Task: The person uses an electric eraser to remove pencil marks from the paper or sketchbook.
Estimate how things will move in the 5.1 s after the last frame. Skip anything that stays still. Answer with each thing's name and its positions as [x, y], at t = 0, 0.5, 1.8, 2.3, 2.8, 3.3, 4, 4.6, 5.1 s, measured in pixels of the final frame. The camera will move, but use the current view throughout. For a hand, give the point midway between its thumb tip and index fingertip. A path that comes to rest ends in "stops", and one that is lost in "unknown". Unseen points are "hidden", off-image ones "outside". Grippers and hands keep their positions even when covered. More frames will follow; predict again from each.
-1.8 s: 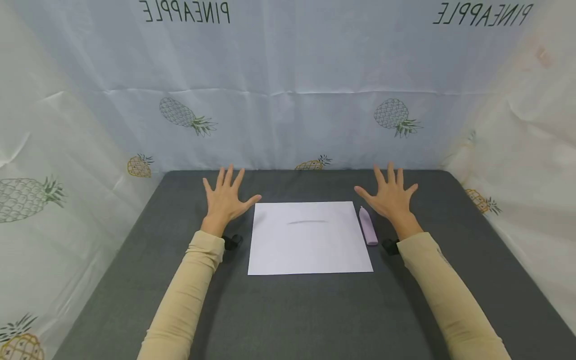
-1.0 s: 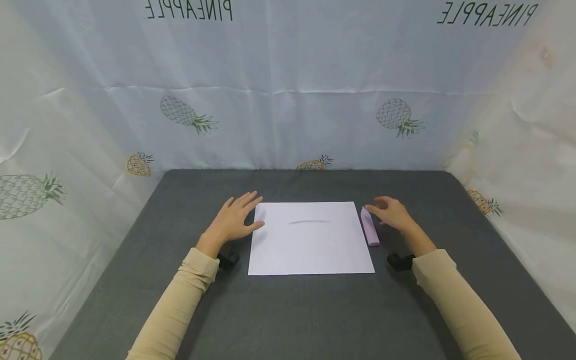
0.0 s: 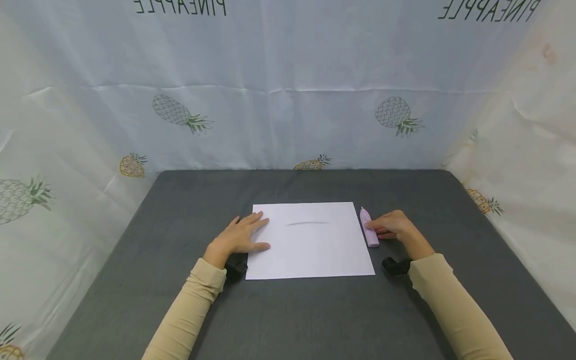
lilac electric eraser: [369, 228] [368, 228] [370, 229] [361, 229] [356, 229] [353, 229] stops
right hand: [371, 227] [370, 228] [364, 229] [356, 232] [349, 233] [348, 231] stops

